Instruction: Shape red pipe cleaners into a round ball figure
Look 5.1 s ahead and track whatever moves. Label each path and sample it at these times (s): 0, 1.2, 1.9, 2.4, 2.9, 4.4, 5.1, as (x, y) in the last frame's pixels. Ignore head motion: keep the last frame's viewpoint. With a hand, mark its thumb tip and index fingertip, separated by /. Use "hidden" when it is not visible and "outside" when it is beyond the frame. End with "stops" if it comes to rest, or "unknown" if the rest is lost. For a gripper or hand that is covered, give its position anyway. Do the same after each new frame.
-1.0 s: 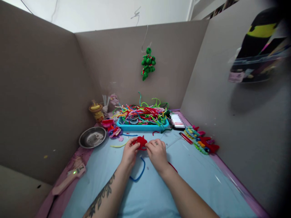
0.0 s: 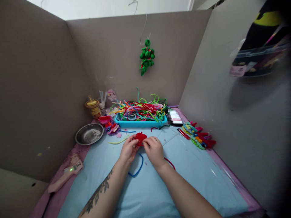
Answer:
right hand: (145, 142)/(143, 143) (145, 141)/(143, 144) (146, 141)/(144, 142) (145, 143)/(138, 139) (146, 142)/(142, 142) stops

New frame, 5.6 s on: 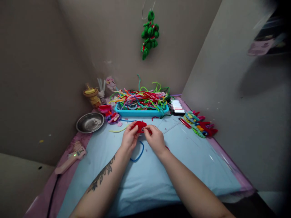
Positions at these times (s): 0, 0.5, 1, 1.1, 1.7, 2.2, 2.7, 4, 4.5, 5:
left hand: (139, 126)/(136, 122) (140, 128)/(136, 124) (141, 128)/(136, 124) (142, 128)/(135, 124) (138, 125)/(136, 122) (138, 125)/(130, 120) (142, 127)/(137, 120) (136, 124)/(131, 121) (140, 127)/(132, 119) (140, 127)/(135, 120)
right hand: (146, 129)/(143, 129) (148, 129)/(145, 130) (146, 130)/(144, 130) (146, 130)/(144, 131) (147, 128)/(145, 129) (145, 128)/(146, 126) (149, 125)/(147, 121) (146, 128)/(147, 123) (144, 131)/(141, 130) (147, 127)/(146, 126)

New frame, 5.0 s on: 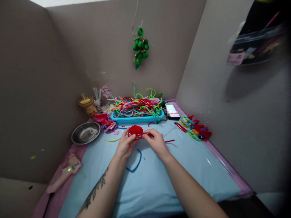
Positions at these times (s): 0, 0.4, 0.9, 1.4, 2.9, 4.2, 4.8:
red pipe cleaner ball with a loose tail: (135, 132) (137, 133) (137, 133) (137, 130) (134, 131) (122, 126) (113, 126)
left hand: (136, 135)/(132, 128) (137, 135)/(135, 129) (137, 134)/(136, 128) (141, 136)/(127, 126) (137, 138)/(127, 126) (121, 129)/(115, 126) (113, 129)/(109, 129)
right hand: (144, 135)/(143, 134) (143, 136)/(143, 136) (144, 133)/(144, 137) (143, 133)/(143, 134) (145, 134)/(145, 132) (142, 146)/(143, 145) (142, 146)/(144, 144)

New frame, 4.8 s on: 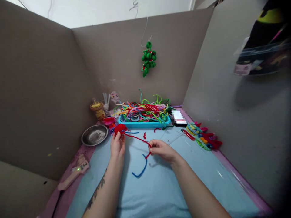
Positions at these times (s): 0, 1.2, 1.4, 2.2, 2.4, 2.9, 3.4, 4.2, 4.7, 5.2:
red pipe cleaner ball with a loose tail: (121, 130) (139, 133) (141, 134) (138, 134) (140, 136) (142, 135) (144, 135) (150, 140) (142, 137) (141, 137)
left hand: (120, 132)/(117, 132) (139, 136)/(134, 131) (141, 137)/(136, 130) (142, 139)/(131, 129) (143, 139)/(130, 128) (143, 138)/(131, 131) (145, 140)/(130, 129) (151, 145)/(144, 132) (139, 137)/(141, 135) (140, 137)/(139, 141)
right hand: (148, 150)/(151, 149) (147, 141)/(148, 141) (147, 141)/(147, 142) (148, 142)/(146, 142) (147, 143)/(145, 145) (148, 143)/(145, 144) (149, 142)/(147, 141) (158, 137)/(157, 131) (142, 147)/(142, 142) (149, 143)/(146, 142)

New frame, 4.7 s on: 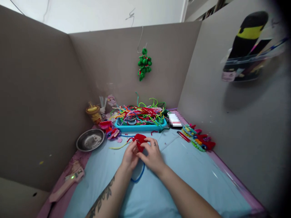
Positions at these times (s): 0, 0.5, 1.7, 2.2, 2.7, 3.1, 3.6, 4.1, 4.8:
red pipe cleaner ball with a loose tail: (140, 141) (139, 140) (145, 140) (147, 146) (147, 147) (148, 147) (148, 154) (147, 153) (152, 152)
left hand: (137, 141)/(138, 139) (137, 141)/(137, 144) (147, 151)/(147, 149) (148, 152)/(149, 152) (148, 150)/(147, 148) (146, 146)/(145, 143) (145, 149)/(145, 146) (148, 152)/(146, 145) (152, 154)/(152, 145)
right hand: (140, 151)/(140, 146) (146, 146)/(144, 146) (148, 144)/(147, 142) (158, 136)/(157, 139) (149, 142)/(149, 142) (151, 141)/(151, 141) (148, 146)/(148, 146) (148, 145)/(148, 145) (156, 135)/(159, 139)

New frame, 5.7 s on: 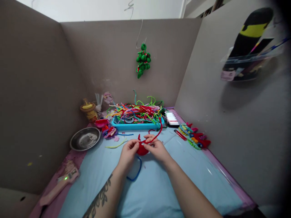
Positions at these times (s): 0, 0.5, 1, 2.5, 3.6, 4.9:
red pipe cleaner ball with a loose tail: (143, 148) (142, 148) (144, 149) (140, 140) (145, 145) (143, 145)
left hand: (140, 143)/(140, 143) (144, 146)/(144, 141) (143, 148)/(141, 141) (135, 140)/(133, 136) (145, 151)/(148, 145) (142, 149)/(143, 150)
right hand: (145, 145)/(145, 144) (143, 145)/(144, 146) (144, 145)/(145, 149) (148, 137)/(147, 134) (150, 144)/(144, 135) (147, 147)/(146, 148)

